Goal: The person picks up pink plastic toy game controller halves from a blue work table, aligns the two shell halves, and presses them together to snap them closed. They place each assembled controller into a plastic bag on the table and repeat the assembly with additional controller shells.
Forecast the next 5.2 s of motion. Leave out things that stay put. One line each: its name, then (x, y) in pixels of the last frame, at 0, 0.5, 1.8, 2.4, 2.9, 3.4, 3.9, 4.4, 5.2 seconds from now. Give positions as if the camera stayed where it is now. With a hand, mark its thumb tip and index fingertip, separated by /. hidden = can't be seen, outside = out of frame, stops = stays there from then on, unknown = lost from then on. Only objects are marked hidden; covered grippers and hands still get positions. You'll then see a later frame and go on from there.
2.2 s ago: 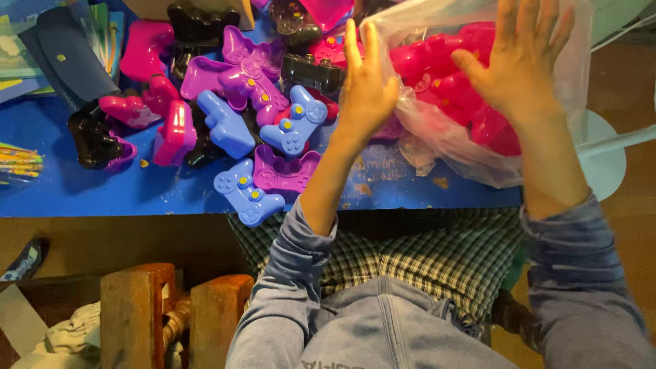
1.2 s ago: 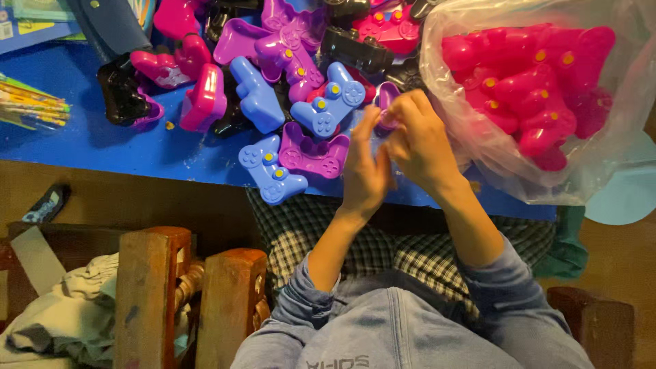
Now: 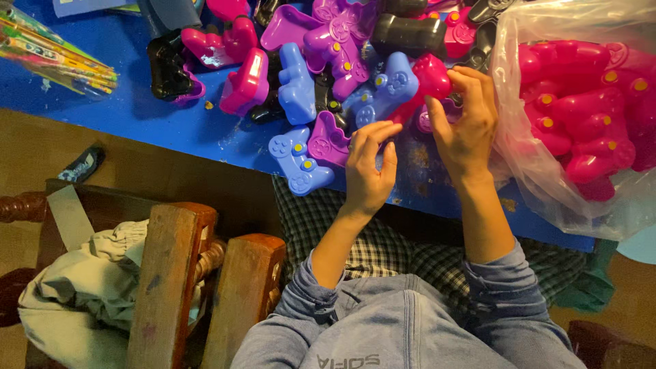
pink controller front shell with yellow buttons: (422, 84) (426, 140) (425, 157) (396, 148) (397, 180) (410, 161) (423, 173) (421, 161) (508, 163)
plain pink controller back shell: (428, 84) (441, 136) (454, 150) (492, 167) (470, 172) (467, 171) (436, 184) (415, 169) (430, 168)
left hand: (392, 144)/(395, 127) (434, 163)/(413, 111) (442, 181)/(413, 131) (374, 162)/(411, 134) (412, 189)/(398, 137) (421, 173)/(414, 141) (429, 194)/(400, 132) (431, 178)/(396, 127) (424, 203)/(457, 165)
right hand: (429, 100)/(447, 77) (439, 148)/(460, 115) (434, 172)/(469, 126) (532, 172)/(510, 116) (454, 192)/(505, 141) (445, 178)/(473, 148) (411, 196)/(452, 150) (422, 182)/(455, 133) (527, 182)/(560, 162)

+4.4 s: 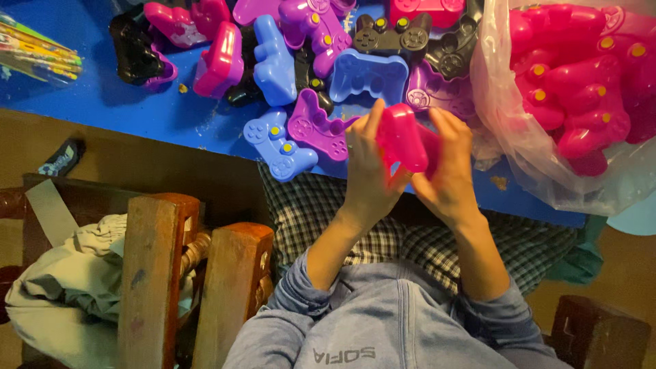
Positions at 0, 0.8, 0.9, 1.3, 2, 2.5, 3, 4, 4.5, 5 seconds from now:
pink controller front shell with yellow buttons: (408, 140) (499, 139) (498, 139) (492, 160) (447, 188) (459, 180) (459, 156) (449, 143) (453, 130) (423, 133)
plain pink controller back shell: (402, 149) (418, 148) (415, 148) (420, 139) (413, 147) (389, 145) (356, 136) (373, 146) (399, 166) (379, 152)
left hand: (419, 158)/(379, 104) (414, 185)/(446, 143) (413, 183)/(449, 144) (413, 167)/(409, 110) (410, 173)/(404, 115) (385, 152)/(377, 101) (338, 140)/(363, 101) (357, 153)/(367, 97) (392, 179)/(390, 117) (368, 156)/(372, 104)
right hand: (410, 163)/(444, 109) (518, 158)/(553, 135) (515, 159)/(552, 138) (527, 179)/(543, 148) (479, 181)/(480, 155) (491, 180)/(497, 151) (513, 174)/(506, 138) (477, 157)/(468, 134) (472, 143)/(464, 115) (411, 176)/(435, 140)

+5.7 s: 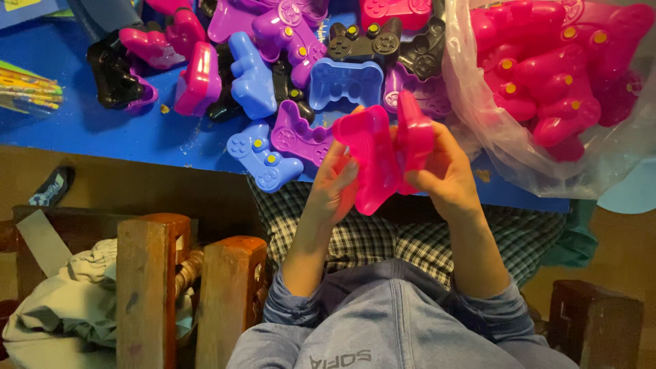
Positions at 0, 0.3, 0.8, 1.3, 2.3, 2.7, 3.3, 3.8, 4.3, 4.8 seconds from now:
pink controller front shell with yellow buttons: (414, 138) (433, 145) (438, 144) (434, 135) (422, 139) (422, 139) (395, 141) (374, 154) (354, 170) (362, 161)
plain pink controller back shell: (369, 157) (351, 156) (412, 149) (396, 146) (398, 136) (403, 136) (379, 137) (359, 140) (355, 160) (362, 152)
left hand: (355, 161)/(358, 113) (351, 165)/(340, 106) (404, 174)/(412, 137) (398, 176)/(377, 127) (406, 176)/(380, 115) (409, 180)/(387, 119) (401, 172)/(369, 125) (342, 166)/(337, 122) (276, 145)/(327, 141) (288, 149)/(329, 128)
right hand: (410, 173)/(410, 122) (466, 142)/(425, 121) (456, 164)/(439, 116) (431, 164)/(443, 108) (424, 164)/(423, 108) (423, 163)/(423, 109) (417, 187)/(425, 117) (391, 177)/(395, 149) (368, 195)/(382, 153) (374, 185)/(390, 145)

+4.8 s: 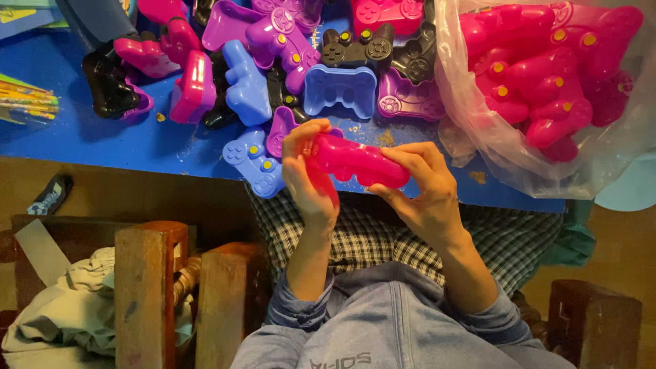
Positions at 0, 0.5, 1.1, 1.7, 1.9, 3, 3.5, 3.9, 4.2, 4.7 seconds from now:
pink controller front shell with yellow buttons: (357, 166) (348, 169) (549, 47) (511, 68) stops
plain pink controller back shell: (357, 158) (348, 161) (549, 54) hidden hidden hidden hidden hidden hidden hidden
pink controller front shell with yellow buttons: (387, 10) (387, 10) (387, 10) (387, 10) (387, 10) (364, 26) (353, 21) (399, 116) (402, 129) (399, 170)
plain pink controller back shell: (387, 23) (387, 23) (387, 23) (387, 23) (387, 23) (356, 30) (343, 24) (395, 112) (398, 126) (396, 168)
left hand: (282, 156)/(323, 134) (278, 159)/(323, 166) (319, 144)/(346, 132) (368, 146)/(382, 145) (379, 150)/(387, 148) (362, 152)/(368, 148) (360, 150)/(365, 141) (354, 154)/(353, 155) (364, 159)/(356, 146) (364, 117)/(362, 100)
right hand: (369, 190)/(384, 150) (360, 194)/(372, 160) (572, 122)/(607, 91) (487, 135)/(491, 122) (421, 137)/(419, 118) (371, 38)/outside (347, 51)/outside (431, 120)/(399, 93) (439, 115)/(392, 109) (431, 147)/(387, 144)

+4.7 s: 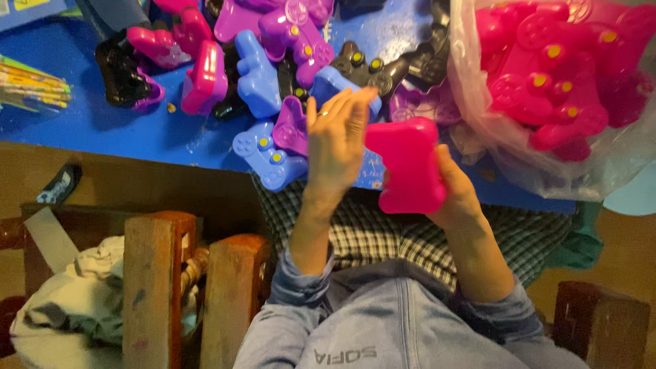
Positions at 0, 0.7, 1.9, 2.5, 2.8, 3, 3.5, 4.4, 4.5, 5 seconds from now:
pink controller front shell with yellow buttons: (409, 167) (421, 166) (421, 167) (409, 149) (418, 150) (434, 149) (436, 141) (396, 176) (413, 166) (451, 147)
plain pink controller back shell: (406, 165) (416, 170) (417, 171) (390, 150) (376, 156) (372, 156) (368, 150) (341, 158) (342, 158) (387, 165)
left hand: (377, 112)/(374, 95) (388, 144)/(385, 127) (388, 152)/(389, 129) (417, 181)/(373, 101) (392, 166)/(375, 106) (347, 143)/(379, 114) (324, 122)/(387, 119) (337, 176)/(334, 139) (337, 172)/(335, 137) (399, 193)/(369, 150)
right hand: (443, 145)/(397, 141) (455, 161)/(409, 139) (457, 161)/(417, 139) (406, 178)/(414, 123) (419, 170)/(413, 127) (466, 144)/(426, 117) (473, 122)/(418, 125) (397, 199)/(396, 171) (412, 188)/(418, 155) (490, 153)/(466, 129)

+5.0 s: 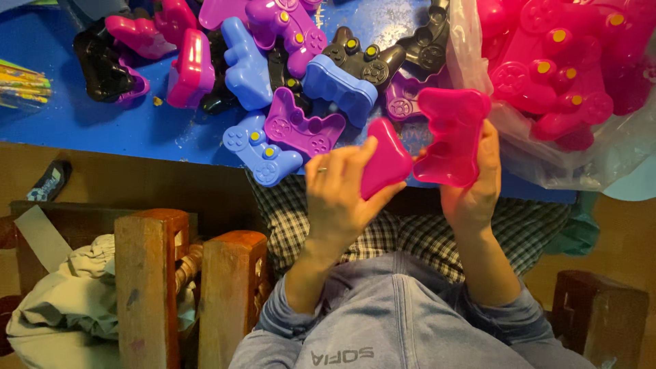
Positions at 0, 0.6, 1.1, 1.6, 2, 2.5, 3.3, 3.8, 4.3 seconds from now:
pink controller front shell with yellow buttons: (451, 137) (453, 142) (443, 133) (428, 112) (386, 128) (430, 109) (443, 114) (435, 113) (422, 129)
plain pink controller back shell: (384, 158) (380, 155) (369, 150) (327, 131) (350, 132) (348, 128) (374, 151) (317, 130) (328, 135)
left hand: (397, 187)/(366, 142) (379, 173)/(381, 134) (381, 185)/(364, 133) (280, 128)/(332, 109) (317, 132)/(350, 104) (303, 126)/(357, 111) (318, 144)/(385, 124) (300, 136)/(317, 114) (323, 130)/(329, 118)
right hand: (491, 144)/(466, 118) (473, 176)/(472, 134) (430, 159)/(442, 116) (439, 142)/(467, 89) (384, 158)/(416, 116) (468, 116)/(440, 86) (480, 127)/(448, 101) (476, 113)/(436, 94) (464, 127)/(428, 104)

